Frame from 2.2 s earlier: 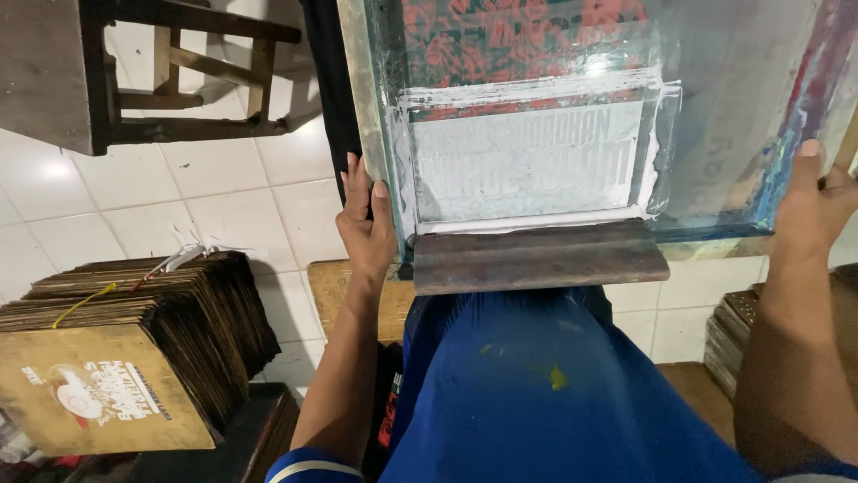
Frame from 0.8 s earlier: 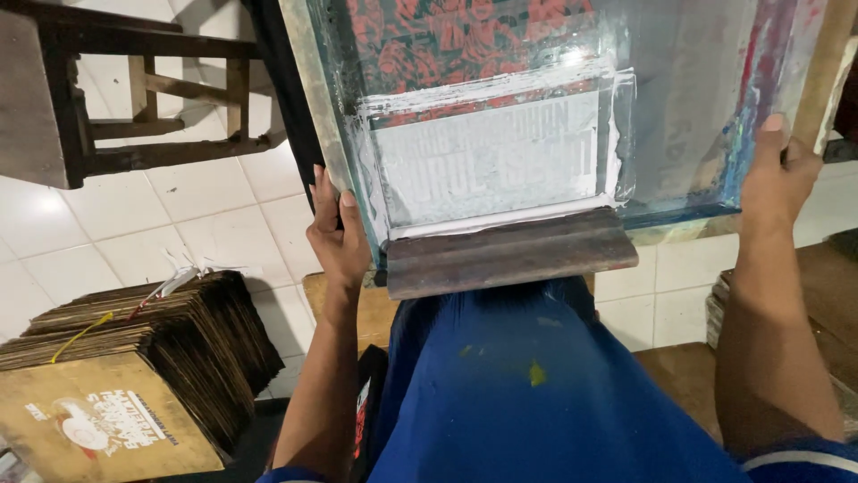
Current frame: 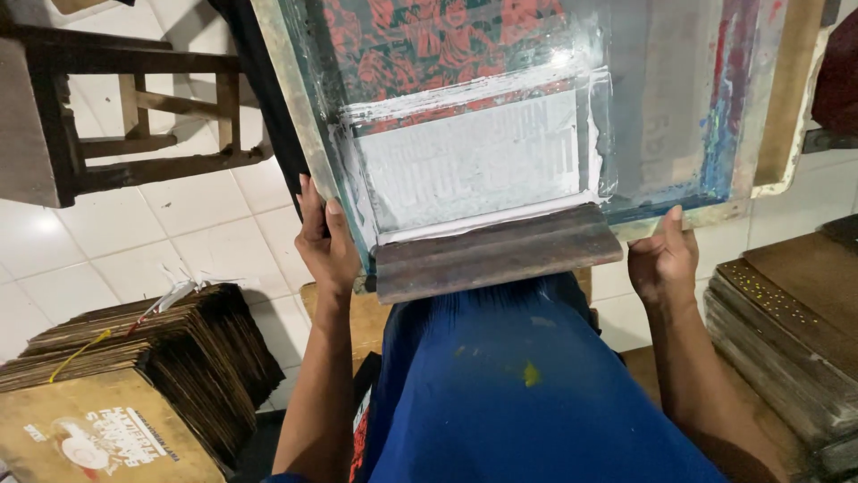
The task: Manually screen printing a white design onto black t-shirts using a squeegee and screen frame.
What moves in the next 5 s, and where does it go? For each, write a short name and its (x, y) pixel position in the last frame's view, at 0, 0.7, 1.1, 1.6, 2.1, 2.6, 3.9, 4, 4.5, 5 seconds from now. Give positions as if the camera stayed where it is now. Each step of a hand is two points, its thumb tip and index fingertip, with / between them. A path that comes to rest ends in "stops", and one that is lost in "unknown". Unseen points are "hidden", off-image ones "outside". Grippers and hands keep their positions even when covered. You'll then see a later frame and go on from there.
screen printing frame: (516, 94) (517, 96) (528, 95) (522, 94) (526, 95) (524, 93) (519, 112) (516, 102) (496, 101) (496, 94)
wooden squeegee: (496, 255) (496, 255) (496, 255) (496, 255) (496, 255) (496, 255) (493, 206) (494, 209) (497, 214) (477, 176)
right hand: (676, 212)/(658, 233) (673, 218)/(662, 234) (676, 211)/(637, 247) (676, 212)/(644, 249) (675, 212)/(642, 251) (680, 213)/(654, 238) (482, 231)/(476, 207) (484, 228)/(481, 208) (481, 226)/(478, 203) (470, 180)/(456, 168)

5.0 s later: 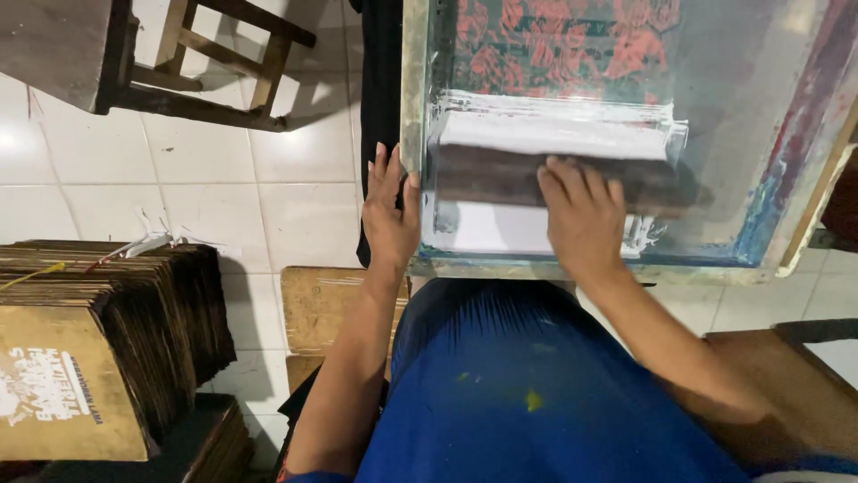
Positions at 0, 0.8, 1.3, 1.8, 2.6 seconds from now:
screen printing frame: (610, 107) (606, 105) (602, 114) (602, 111) (625, 121)
wooden squeegee: (560, 181) (566, 194) (549, 238) (571, 144) outside
right hand: (555, 182)/(545, 168) (559, 203)/(550, 183) (544, 236)/(532, 227) (560, 163)/(550, 150) (556, 280)/(577, 238)

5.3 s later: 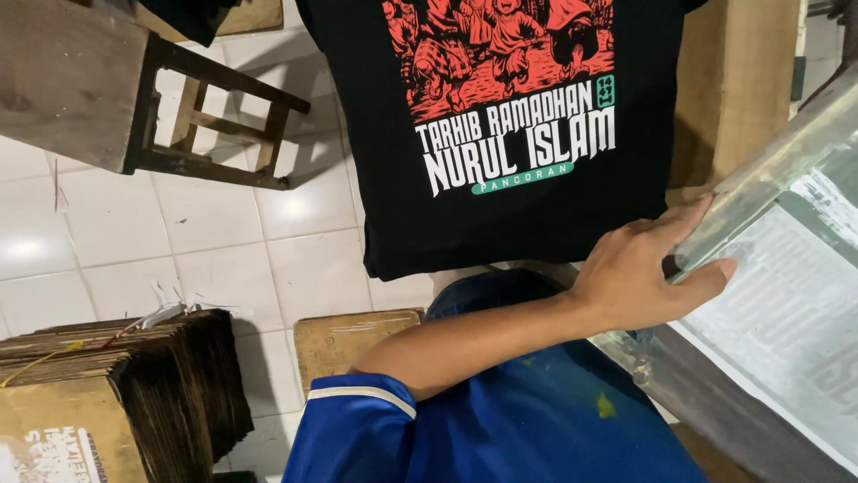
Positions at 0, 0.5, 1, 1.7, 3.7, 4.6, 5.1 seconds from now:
screen printing frame: (798, 282) (804, 217) (647, 60) (575, 76) (583, 86) (568, 81) (569, 81)
left hand: (725, 269)/(706, 193) (718, 218)/(695, 141) (450, 151)/(436, 121) (404, 154)/(384, 135) stops

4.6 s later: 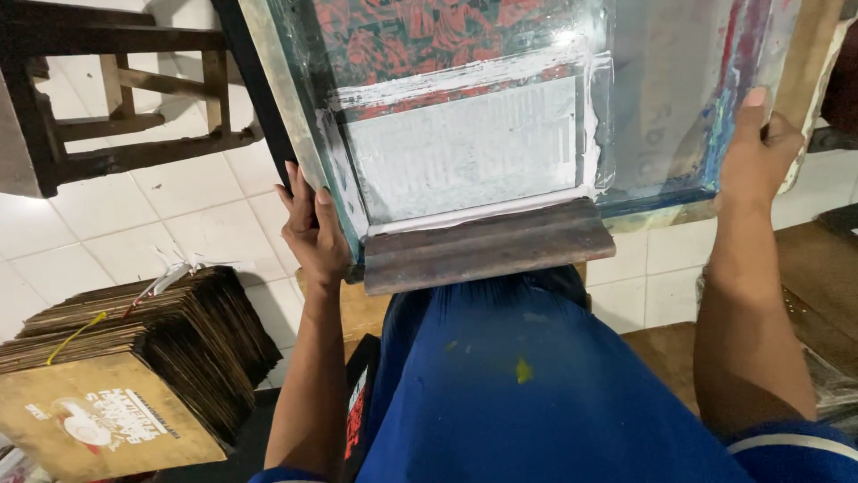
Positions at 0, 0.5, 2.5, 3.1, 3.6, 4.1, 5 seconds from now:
right hand: (758, 91)/(765, 146) (759, 92)/(760, 146) (755, 101)/(745, 111) (751, 98)/(754, 150) (750, 98)/(746, 152) (747, 100)/(739, 151) (757, 108)/(744, 122)

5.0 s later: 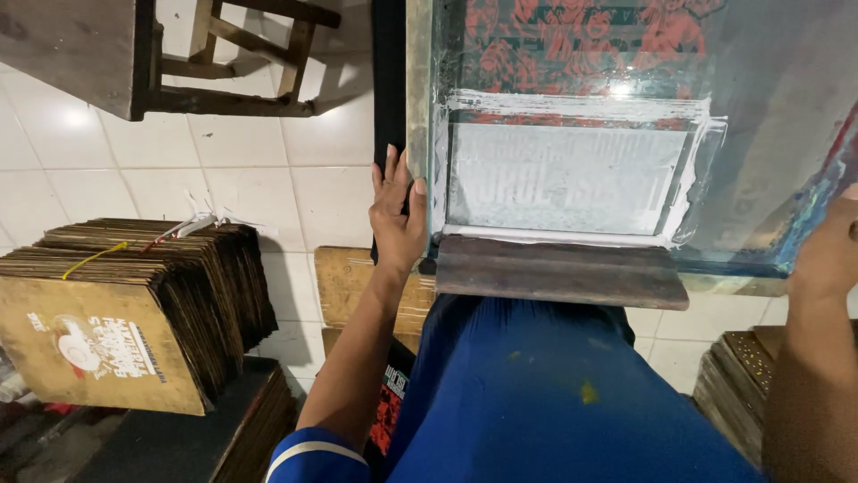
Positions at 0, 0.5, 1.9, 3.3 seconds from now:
wooden squeegee: (559, 272) (559, 272) (565, 185) (566, 249)
right hand: (855, 195)/(837, 206) (773, 214)/(793, 205) (565, 182)/(556, 169) (564, 230)/(552, 219)

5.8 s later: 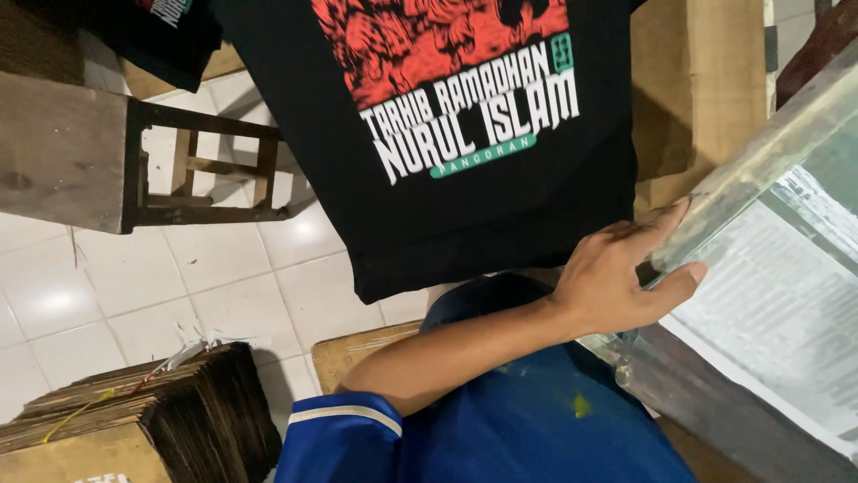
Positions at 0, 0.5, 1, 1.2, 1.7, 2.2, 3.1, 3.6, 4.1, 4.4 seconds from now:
screen printing frame: (784, 268) (768, 183) (615, 82) (559, 85) (545, 92) (546, 93) (545, 98) stops
left hand: (690, 273)/(676, 201) (647, 225)/(624, 154) (421, 188)/(406, 160) (385, 193)/(368, 169) (380, 198)/(361, 179) stops

